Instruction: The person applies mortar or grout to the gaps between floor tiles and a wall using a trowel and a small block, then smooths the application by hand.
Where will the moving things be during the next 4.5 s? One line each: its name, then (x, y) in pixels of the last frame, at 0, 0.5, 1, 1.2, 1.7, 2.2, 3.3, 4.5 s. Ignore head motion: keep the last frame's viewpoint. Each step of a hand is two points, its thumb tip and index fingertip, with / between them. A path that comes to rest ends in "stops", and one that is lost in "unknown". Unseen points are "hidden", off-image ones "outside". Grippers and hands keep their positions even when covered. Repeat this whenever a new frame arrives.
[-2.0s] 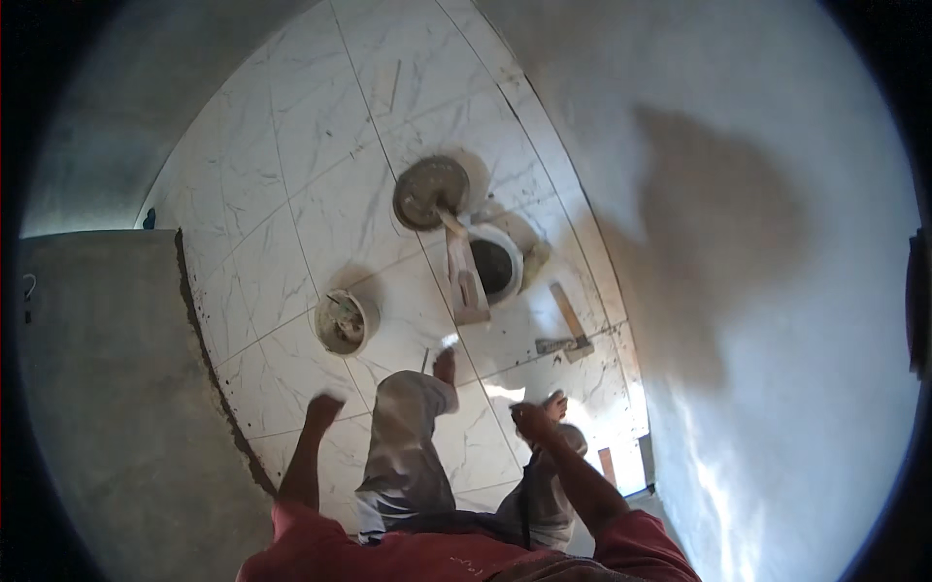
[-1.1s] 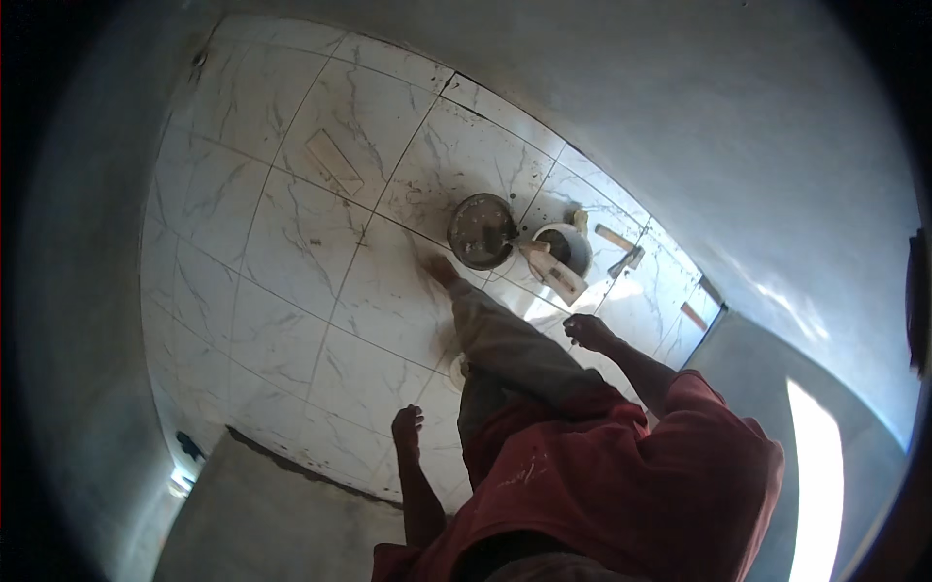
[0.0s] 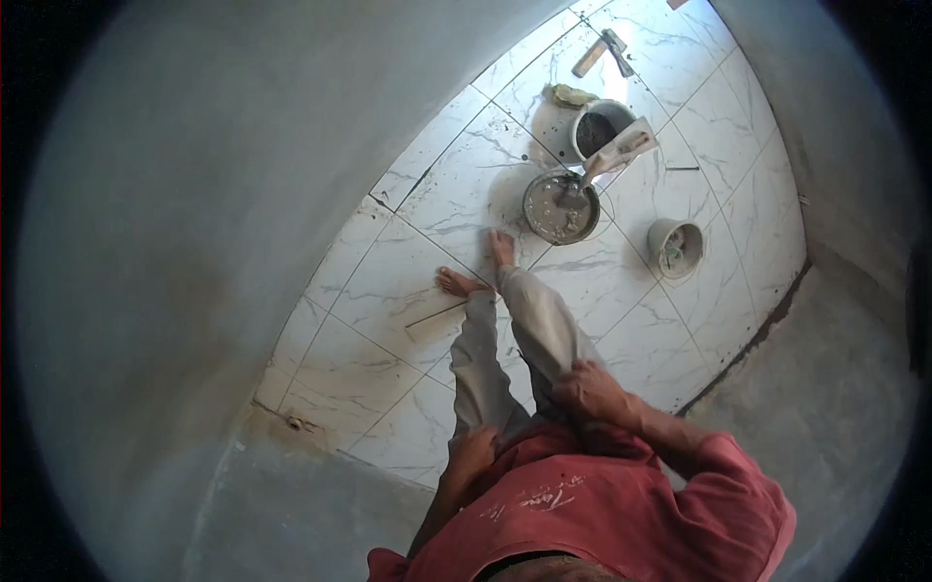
mortar trowel with wooden handle: (584, 182) (584, 182) (584, 182) (584, 182) (578, 204) (577, 226) hidden (565, 219)
small metal putty knife: (622, 63) (622, 63) (622, 63) (622, 63) (622, 63) (622, 63) (616, 53) (551, 40)
left hand: (496, 437)/(493, 433) (446, 302)/(442, 301) (464, 137)/(465, 120) (454, 129)/(459, 112) (451, 137)/(466, 123) (446, 137)/(465, 122) (472, 142)/(484, 111) (466, 138)/(476, 109)
right hand: (565, 402)/(565, 399) (567, 271)/(562, 268) (630, 217)/(633, 211) (596, 171)/(599, 156) (590, 182)/(600, 183) (591, 223)/(608, 228) (629, 69)/(634, 66) (548, 36)/(564, 14)

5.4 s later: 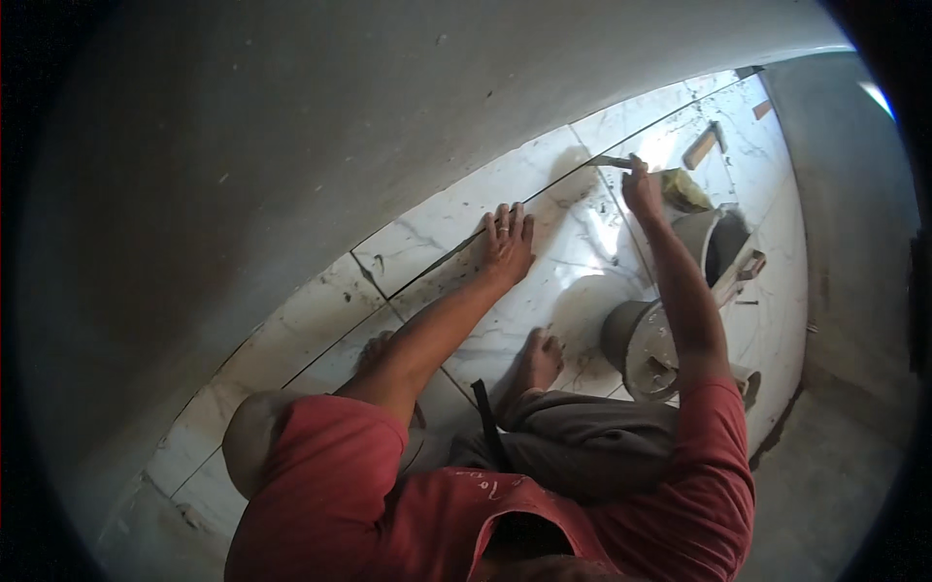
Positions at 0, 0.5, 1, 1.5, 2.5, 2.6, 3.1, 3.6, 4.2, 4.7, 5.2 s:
small metal putty knife: (613, 162) (608, 164) (609, 166) (597, 182) (586, 179) (587, 180) (578, 182) (580, 176) (577, 179) (570, 190) (569, 185)
left hand: (530, 256)/(527, 217) (520, 274)/(507, 233) (371, 315)/(383, 279) (381, 334)/(387, 291) (379, 332)/(385, 291) (381, 331)/(386, 291) (386, 323)/(389, 285) (391, 308)/(394, 274) (428, 265)/(431, 232) (471, 228)/(474, 191) (490, 220)/(486, 181)
right hand: (624, 171)/(630, 155) (631, 163)/(632, 162) (631, 168)/(629, 162) (616, 197)/(605, 172) (587, 180)/(587, 180) (587, 184)/(587, 181) (586, 194)/(589, 194) (582, 179)/(585, 186) (580, 189)/(586, 189) (568, 201)/(580, 202) (566, 198)/(580, 197)

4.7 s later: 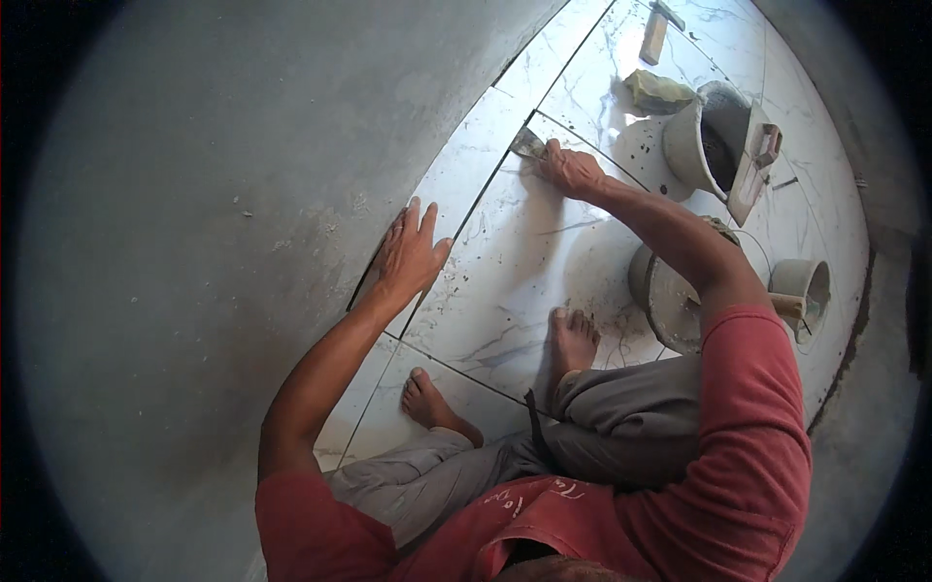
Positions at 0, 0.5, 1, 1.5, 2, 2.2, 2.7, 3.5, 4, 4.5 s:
mortar trowel with wooden handle: (781, 306) (781, 306) (781, 306) (781, 306) (781, 306) (781, 306) (781, 306) (781, 306) (742, 328) (777, 322)
small metal putty knife: (533, 148) (528, 144) (532, 149) (529, 147) (530, 140) (527, 143) (526, 134) (608, 149) stops
left hand: (444, 238)/(430, 201) (465, 217)/(442, 183) (467, 216)/(436, 178) (471, 214)/(439, 174) (466, 212)/(436, 171) (465, 217)/(436, 173) (450, 207)/(436, 175) stops
right hand: (539, 160)/(554, 153) (534, 157)/(551, 149) (534, 161)/(553, 151) (528, 159)/(549, 149) (528, 157)/(548, 145) (528, 155)/(547, 145) (532, 147)/(550, 134) (706, 210)/(722, 205) (762, 326)/(775, 327) (785, 358)/(789, 334)

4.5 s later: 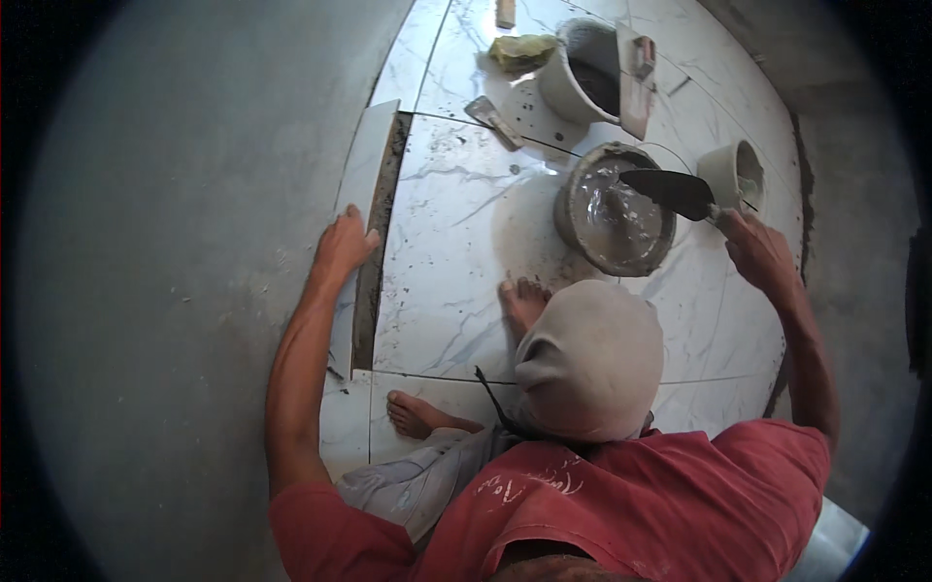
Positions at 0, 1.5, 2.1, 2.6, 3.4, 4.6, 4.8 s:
mortar trowel with wooden handle: (699, 207) (653, 259) (654, 246) (650, 251) (455, 194) (386, 229) (388, 227)
right hand: (734, 240)/(728, 216) (647, 265)/(643, 272) (660, 281)/(651, 275) (663, 288)/(656, 279) (508, 194)/(506, 198) (368, 266)/(370, 265) (370, 265)/(376, 263)

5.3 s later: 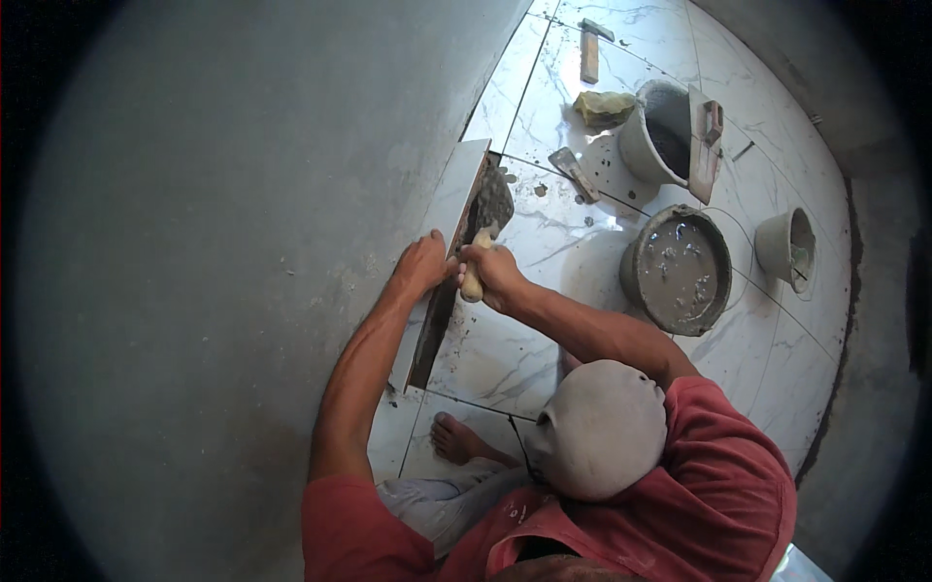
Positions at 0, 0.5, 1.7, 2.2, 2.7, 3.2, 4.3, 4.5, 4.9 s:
mortar trowel with wooden handle: (489, 224) (558, 218) (702, 306) (710, 312) (691, 308) (501, 287) (483, 305) (484, 301) (506, 295)
right hand: (461, 253)/(460, 256) (580, 237)/(561, 243) (722, 320)/(710, 325) (727, 343)/(716, 336) (710, 343)/(695, 326) (517, 299)/(519, 308) (504, 305)/(498, 312) (507, 303)/(500, 311) (547, 290)/(527, 292)

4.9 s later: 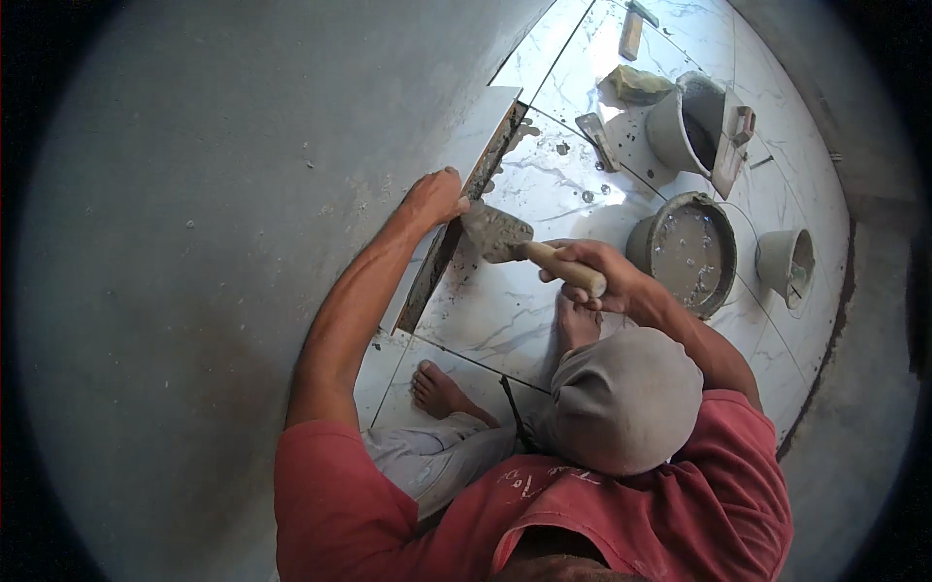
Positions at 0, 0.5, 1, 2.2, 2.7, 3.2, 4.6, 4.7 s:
mortar trowel with wooden handle: (518, 246) (554, 237) (493, 241) (529, 126) (536, 99) (690, 185) (719, 297) (719, 297)
left hand: (461, 199)/(445, 181) (458, 199)/(443, 182) (463, 200)/(445, 179) (462, 200)/(446, 184) (464, 200)/(448, 181) (465, 201)/(452, 176) (454, 231)/(446, 189) (450, 240)/(446, 198)
right hand: (564, 248)/(539, 248) (608, 258)/(579, 247) (521, 240)/(507, 248) (538, 105)/(530, 121) (522, 71)/(521, 87) (756, 234)/(729, 199) (644, 174)/(639, 163) (623, 148)/(625, 144)

